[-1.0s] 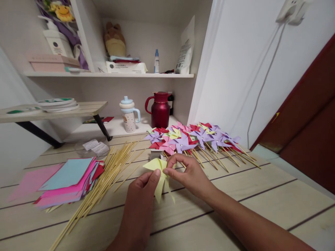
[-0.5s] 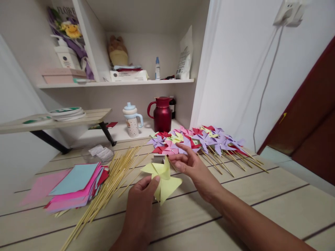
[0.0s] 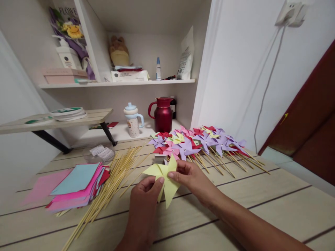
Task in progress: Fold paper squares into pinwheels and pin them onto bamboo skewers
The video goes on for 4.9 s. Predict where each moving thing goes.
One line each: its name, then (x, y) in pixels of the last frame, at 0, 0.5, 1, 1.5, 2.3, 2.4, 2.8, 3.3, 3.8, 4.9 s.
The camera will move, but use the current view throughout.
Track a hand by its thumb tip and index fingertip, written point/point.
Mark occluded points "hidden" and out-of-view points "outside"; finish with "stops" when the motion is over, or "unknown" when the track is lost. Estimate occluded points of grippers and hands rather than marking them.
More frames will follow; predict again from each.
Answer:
yellow paper pinwheel: (165, 178) (167, 180) (165, 187) (164, 190) (168, 176) (168, 177) (168, 178) (167, 180) (150, 172) (158, 171)
left hand: (167, 177)/(166, 182) (166, 174)/(171, 177) (157, 170)/(166, 172) (160, 175)/(159, 175) (170, 176)/(171, 175) (169, 176)/(170, 175) (168, 177)/(166, 177) (168, 179)/(166, 183) (149, 170)/(150, 172) (160, 173)/(158, 178)
right hand: (168, 175)/(169, 175) (169, 177)/(169, 174) (165, 186)/(164, 183) (164, 188)/(161, 184) (171, 173)/(169, 168) (171, 174)/(168, 168) (169, 175)/(168, 170) (168, 179)/(169, 176) (171, 175)/(170, 158) (166, 175)/(168, 179)

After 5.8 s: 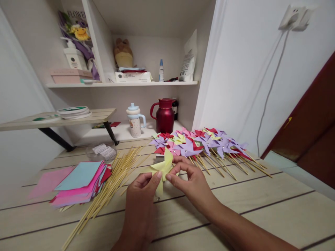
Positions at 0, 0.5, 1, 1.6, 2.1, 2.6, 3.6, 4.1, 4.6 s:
yellow paper pinwheel: (163, 169) (162, 169) (162, 170) (167, 173) (170, 174) (167, 169) (165, 170) (170, 179) (171, 179)
left hand: (164, 173)/(162, 175) (163, 172)/(162, 177) (163, 173)/(162, 178) (165, 176)/(164, 182) (166, 173)/(170, 172) (166, 172)/(170, 169) (164, 173)/(164, 172) (170, 179)/(170, 181) (173, 181)/(171, 183)
right hand: (169, 176)/(172, 179) (166, 175)/(171, 179) (168, 175)/(166, 157) (169, 178)/(171, 181) (172, 168)/(172, 172) (170, 171)/(169, 170) (171, 171)/(169, 162) (174, 168)/(170, 160) (172, 172)/(175, 177)

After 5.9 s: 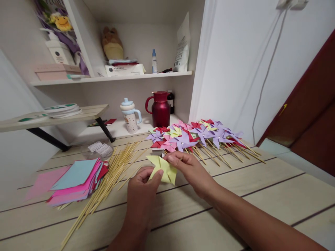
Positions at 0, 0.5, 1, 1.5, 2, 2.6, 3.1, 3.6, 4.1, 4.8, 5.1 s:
yellow paper pinwheel: (163, 170) (155, 163) (160, 168) (161, 169) (160, 167) (156, 164) (158, 168) (160, 167) (161, 167) (161, 165) (158, 166)
left hand: (163, 170)/(162, 170) (152, 163)/(154, 157) (159, 167)/(160, 164) (158, 168)/(159, 169) (159, 167)/(158, 166) (154, 166)/(157, 162) (156, 167)/(157, 170) (159, 169)/(160, 172) (161, 168)/(162, 172) (164, 170)/(163, 174) (159, 167)/(159, 171)
right hand: (169, 157)/(165, 164) (166, 166)/(163, 158) (164, 170)/(161, 163) (165, 170)/(164, 165) (164, 169)/(163, 158) (164, 169)/(165, 168) (164, 168)/(165, 170) (165, 168)/(165, 169) (166, 167)/(165, 168) (169, 166)/(167, 169) (169, 161)/(173, 138)

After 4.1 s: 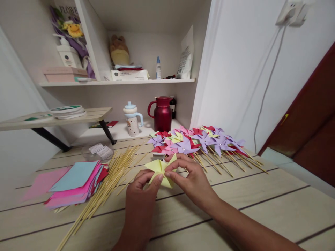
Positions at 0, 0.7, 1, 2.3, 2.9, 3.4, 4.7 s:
left hand: (163, 174)/(164, 177) (165, 176)/(164, 180) (161, 172)/(160, 176) (154, 166)/(157, 167) (165, 176)/(165, 174) (163, 176)/(161, 177) (160, 171)/(166, 174)
right hand: (168, 173)/(167, 174) (170, 172)/(168, 174) (172, 167)/(175, 143) (170, 171)/(167, 168) (165, 179)/(166, 175) (163, 178)/(163, 172) (164, 173)/(163, 173)

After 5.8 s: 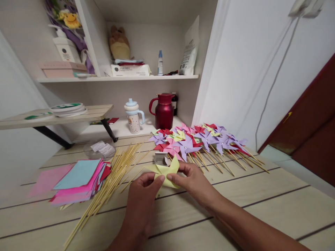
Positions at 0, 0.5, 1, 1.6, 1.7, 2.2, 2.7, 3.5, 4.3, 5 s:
yellow paper pinwheel: (166, 173) (153, 167) (142, 164) (138, 161) (139, 161) (141, 162) (143, 164) (141, 164) (147, 164) (145, 164)
small metal thumbtack: (159, 196) (159, 196) (159, 196) (159, 196) (159, 196) (159, 196) (158, 197) (160, 195) (172, 193) (169, 187)
left hand: (167, 176)/(164, 181) (152, 165)/(153, 165) (141, 163)/(142, 162) (137, 162)/(136, 161) (138, 162)/(138, 161) (141, 163)/(141, 163) (142, 164)/(142, 164) (142, 165)/(141, 164) (147, 166)/(146, 164) (146, 165)/(145, 164)
right hand: (168, 175)/(167, 175) (178, 157)/(173, 153) (176, 157)/(172, 156) (159, 195)/(154, 191) (157, 194)/(154, 191) (168, 190)/(167, 194) (160, 194)/(157, 197) (162, 192)/(160, 196) (174, 198)/(174, 192) (170, 188)/(171, 188)

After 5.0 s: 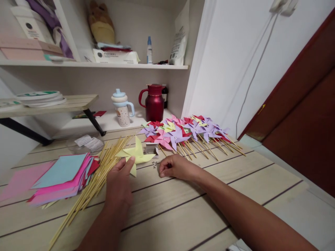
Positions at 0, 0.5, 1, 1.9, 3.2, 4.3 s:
small metal thumbtack: (160, 176) hidden hidden (166, 182) (166, 183) (164, 184)
right hand: (161, 177)/(162, 176) (162, 169)/(161, 171) (166, 163)/(164, 166) (170, 185)/(169, 184) (165, 175)/(164, 176) (167, 183)/(166, 185)

